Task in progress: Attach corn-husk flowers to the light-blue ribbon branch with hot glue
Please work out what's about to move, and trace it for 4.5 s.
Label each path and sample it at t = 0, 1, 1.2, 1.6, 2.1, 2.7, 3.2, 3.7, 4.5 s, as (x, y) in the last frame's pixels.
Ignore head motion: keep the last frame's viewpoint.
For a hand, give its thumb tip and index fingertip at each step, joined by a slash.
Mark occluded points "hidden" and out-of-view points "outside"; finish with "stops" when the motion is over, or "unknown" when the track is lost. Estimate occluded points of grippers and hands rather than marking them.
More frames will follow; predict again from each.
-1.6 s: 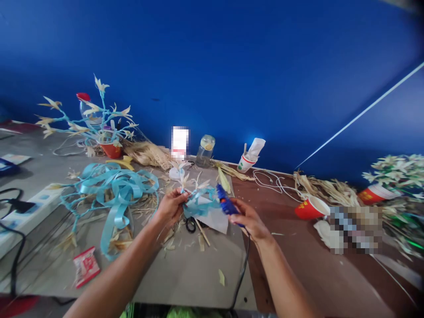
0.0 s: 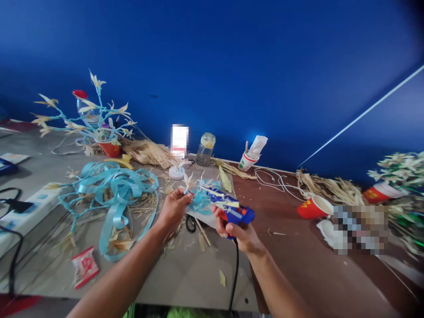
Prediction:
blue hot glue gun: (232, 210) (209, 204) (207, 199) (207, 200) (213, 202) (222, 203) (229, 193) (225, 206) (217, 219)
left hand: (194, 195)/(188, 196) (194, 195)/(184, 188) (196, 195)/(187, 194) (195, 196)/(188, 195) (191, 194)/(189, 193) (190, 194)/(188, 191) (188, 192)/(184, 190) stops
right hand: (228, 225)/(216, 215) (202, 212)/(201, 207) (203, 209)/(201, 205) (203, 210)/(201, 206) (207, 210)/(205, 206) (213, 211)/(208, 207) (219, 192)/(220, 192) (226, 216)/(229, 208) (195, 197)/(189, 188)

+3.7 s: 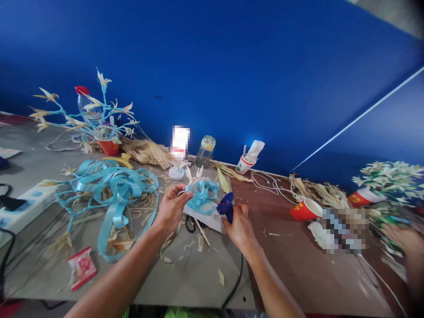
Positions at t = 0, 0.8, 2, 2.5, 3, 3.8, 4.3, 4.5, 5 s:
blue hot glue gun: (226, 206) (225, 216) stops
corn-husk flower sprig with light-blue ribbon: (191, 184) (192, 184) (191, 188) (196, 186) (199, 188) (199, 191) (194, 187) stops
left hand: (192, 192)/(188, 190) (190, 191)/(188, 188) (188, 191)/(184, 190) (194, 194)/(192, 194) (195, 198)/(189, 188) (201, 202)/(202, 201) (196, 196)/(197, 195) stops
right hand: (225, 217)/(227, 209) (197, 197)/(191, 188) (191, 204)/(186, 207) (196, 193)/(194, 195) (198, 188)/(199, 198) (196, 187)/(202, 197) (199, 191)/(198, 190) (197, 193)/(194, 194) (198, 192)/(194, 195)

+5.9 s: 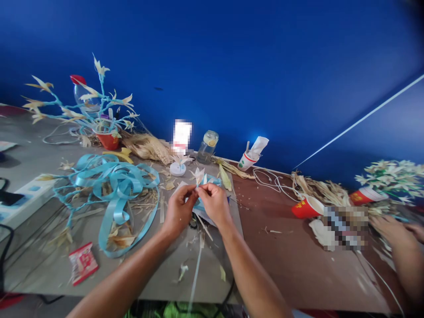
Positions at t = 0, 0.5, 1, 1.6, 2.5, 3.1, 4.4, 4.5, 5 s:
blue hot glue gun: (214, 215) (214, 215) (214, 215) (214, 215) (214, 215) (223, 211) (221, 202) stops
left hand: (199, 193)/(199, 189) (198, 194)/(198, 196) (205, 199)/(201, 195) (204, 195)/(200, 194) (197, 190)/(191, 187) (193, 186)/(186, 183) (196, 189)/(190, 187) stops
right hand: (197, 188)/(196, 193) (197, 190)/(199, 192) (199, 188)/(200, 193) (202, 185)/(200, 189) (219, 203)/(216, 203) (224, 221)/(225, 216) (213, 212)/(215, 203) stops

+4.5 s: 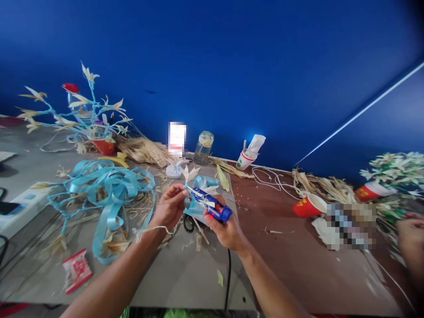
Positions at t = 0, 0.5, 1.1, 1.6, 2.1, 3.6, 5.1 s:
blue hot glue gun: (213, 205) (211, 207) (211, 208) (213, 206) (215, 205) (223, 224) (223, 224)
right hand: (206, 215)/(208, 205) (205, 217)/(206, 207) (205, 216)/(206, 208) (206, 217)/(207, 207) (207, 216)/(208, 207) (213, 204)/(208, 201) (190, 194)/(191, 196)

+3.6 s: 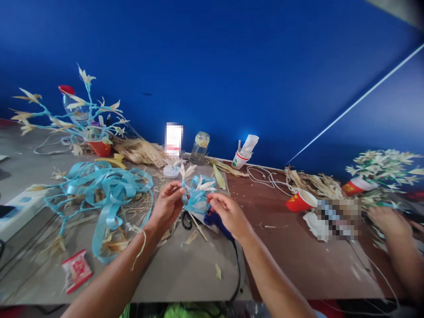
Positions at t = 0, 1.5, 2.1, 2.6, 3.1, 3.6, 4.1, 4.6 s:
corn-husk flower sprig with light-blue ribbon: (188, 181) (189, 184) (190, 185) (189, 187) stops
left hand: (185, 189)/(181, 186) (188, 192)/(184, 190) (186, 190)/(186, 193) (189, 192)/(187, 192) (190, 192)/(193, 189) (189, 193)/(189, 193) (188, 191)/(188, 194) (189, 191)/(185, 194)
right hand: (211, 201)/(206, 199) (188, 192)/(189, 194) (190, 192)/(191, 196) (190, 195)/(190, 197) (189, 198)/(189, 200) (190, 197)/(188, 200) (191, 193)/(190, 195) (191, 194)/(192, 197)

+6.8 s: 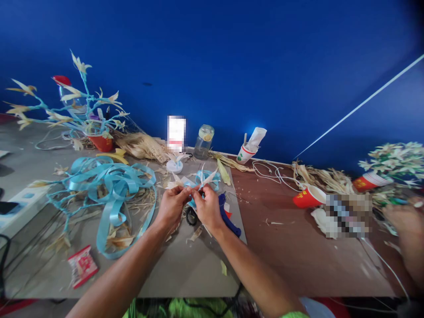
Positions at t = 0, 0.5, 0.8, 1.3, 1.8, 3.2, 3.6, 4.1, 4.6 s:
corn-husk flower sprig with light-blue ribbon: (191, 186) (188, 182) (189, 184) (187, 183) (188, 183) (192, 188) (193, 185) (191, 181) (196, 179)
right hand: (193, 189)/(193, 193) (196, 189)/(192, 184) (194, 192)/(194, 192) (193, 191)/(194, 191) (193, 190)/(192, 193) (192, 193)/(197, 199) (196, 195)/(194, 197) (191, 194)/(188, 193) (196, 193)/(195, 192)

